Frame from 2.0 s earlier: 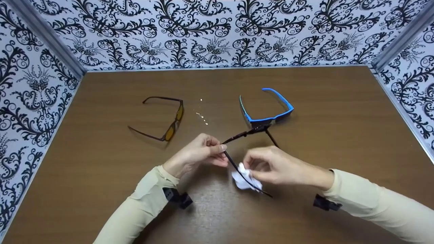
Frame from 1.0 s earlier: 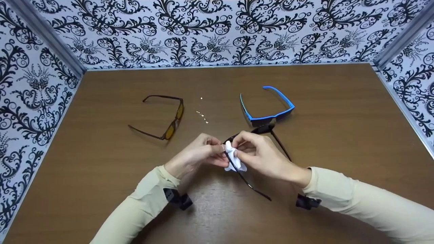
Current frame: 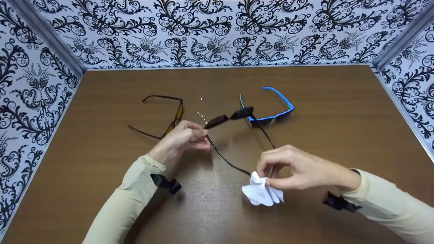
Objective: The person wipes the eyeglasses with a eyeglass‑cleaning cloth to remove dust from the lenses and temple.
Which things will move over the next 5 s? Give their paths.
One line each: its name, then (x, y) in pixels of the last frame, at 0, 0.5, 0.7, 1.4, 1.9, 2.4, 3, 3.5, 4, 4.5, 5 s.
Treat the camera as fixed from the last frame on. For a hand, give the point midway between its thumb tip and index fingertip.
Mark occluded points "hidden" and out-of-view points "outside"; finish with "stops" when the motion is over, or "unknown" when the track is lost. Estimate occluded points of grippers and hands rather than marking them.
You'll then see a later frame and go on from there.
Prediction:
black sunglasses with dark lenses: (229, 118) (237, 113) (243, 112) (244, 107) (243, 107) (243, 104) (209, 90) (204, 80) (225, 100) (220, 106) (218, 105)
white cleaning cloth: (261, 191) (243, 169) (236, 157) (244, 156) (245, 155) (237, 147) (264, 143) (267, 146) (267, 146) (267, 144) (268, 143)
left hand: (210, 137) (218, 133) (224, 133) (226, 128) (226, 128) (223, 126) (191, 112) (184, 102) (205, 118) (203, 124) (200, 115)
right hand: (264, 183) (244, 157) (237, 146) (245, 145) (246, 145) (239, 137) (268, 136) (273, 140) (274, 140) (274, 138) (276, 137)

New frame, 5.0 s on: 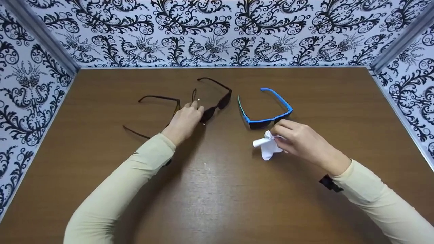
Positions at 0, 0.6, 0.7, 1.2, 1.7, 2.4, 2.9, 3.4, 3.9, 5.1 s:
blue-framed sunglasses: (272, 120) (272, 120) (272, 120) (271, 119) (277, 112) (273, 99) (265, 93) (264, 92) (257, 92) (262, 100)
white cleaning cloth: (267, 146) (274, 125) (274, 124) (281, 127) (289, 125) (276, 107) (261, 108) (268, 105) (261, 108) (253, 117)
left hand: (197, 117) (245, 120) (249, 123) (253, 131) (256, 128) (261, 124) (256, 118) (252, 117) (246, 117) (244, 123)
right hand: (275, 139) (287, 119) (288, 118) (294, 120) (303, 116) (278, 98) (262, 107) (266, 98) (260, 103) (254, 113)

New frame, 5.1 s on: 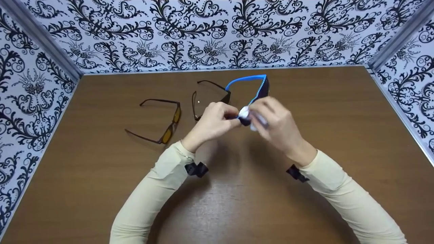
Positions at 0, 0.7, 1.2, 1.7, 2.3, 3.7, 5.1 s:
blue-framed sunglasses: (257, 100) (256, 102) (254, 100) (253, 103) (252, 105) (253, 121) (252, 121)
white cleaning cloth: (251, 117) (256, 124) (253, 127) (252, 130) (255, 138) (273, 124) (266, 126)
left hand: (243, 123) (243, 127) (242, 128) (242, 130) (238, 133) (232, 146) (236, 146)
right hand: (252, 113) (257, 115) (255, 121) (253, 122) (258, 127) (274, 111) (265, 122)

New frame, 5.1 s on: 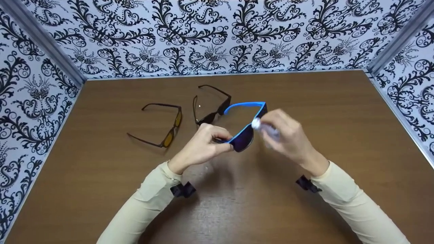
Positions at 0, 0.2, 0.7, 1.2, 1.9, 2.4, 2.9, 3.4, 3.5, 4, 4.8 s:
blue-framed sunglasses: (252, 125) (251, 126) (253, 125) (254, 123) (257, 129) (257, 128) (251, 116) (258, 109) (257, 107) (260, 108) (256, 113)
white cleaning cloth: (266, 129) (271, 134) (272, 132) (270, 138) (277, 128) (276, 134) (265, 146) (259, 137) (264, 134) (263, 133) (252, 127)
left hand: (236, 149) (234, 151) (237, 149) (238, 149) (238, 151) (236, 152) (233, 143) (240, 142) (242, 142) (239, 137) (235, 136)
right hand: (264, 125) (268, 122) (269, 123) (268, 126) (276, 117) (274, 120) (269, 133) (270, 133) (272, 131) (271, 132) (257, 128)

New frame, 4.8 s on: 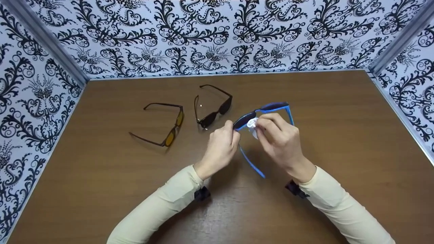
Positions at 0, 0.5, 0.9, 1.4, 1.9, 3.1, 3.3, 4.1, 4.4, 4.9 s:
blue-framed sunglasses: (257, 112) (250, 110) (229, 99) (248, 117) (248, 113) (250, 111) (246, 107) (254, 111) stops
white cleaning cloth: (253, 126) (244, 126) (239, 135) (234, 117) (242, 134) (231, 113) (242, 134) (240, 132) (239, 113) (240, 113)
left hand: (236, 135) (227, 129) (216, 123) (228, 136) (229, 128) (234, 129) (231, 128) (237, 129) stops
right hand: (258, 126) (250, 127) (245, 137) (240, 119) (239, 119) (239, 114) (238, 118) (236, 119) (244, 116) (243, 115)

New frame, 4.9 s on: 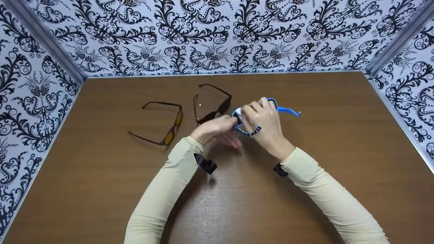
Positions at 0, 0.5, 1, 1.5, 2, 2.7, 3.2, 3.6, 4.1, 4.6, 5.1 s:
blue-framed sunglasses: (254, 111) (256, 111) (249, 115) (250, 117) (250, 119) (251, 120) (249, 119) (248, 117) (249, 115) (249, 115) (248, 107)
white cleaning cloth: (239, 113) (246, 140) (257, 106) (263, 132) (263, 126) (268, 130) (267, 130) (262, 130) (263, 127) (261, 121) (256, 114)
left hand: (239, 130) (241, 130) (235, 131) (238, 134) (239, 137) (240, 140) (237, 139) (237, 137) (238, 136) (238, 137) (237, 131)
right hand: (243, 115) (240, 121) (262, 108) (261, 116) (260, 112) (266, 112) (265, 113) (260, 112) (261, 111) (263, 107) (264, 102)

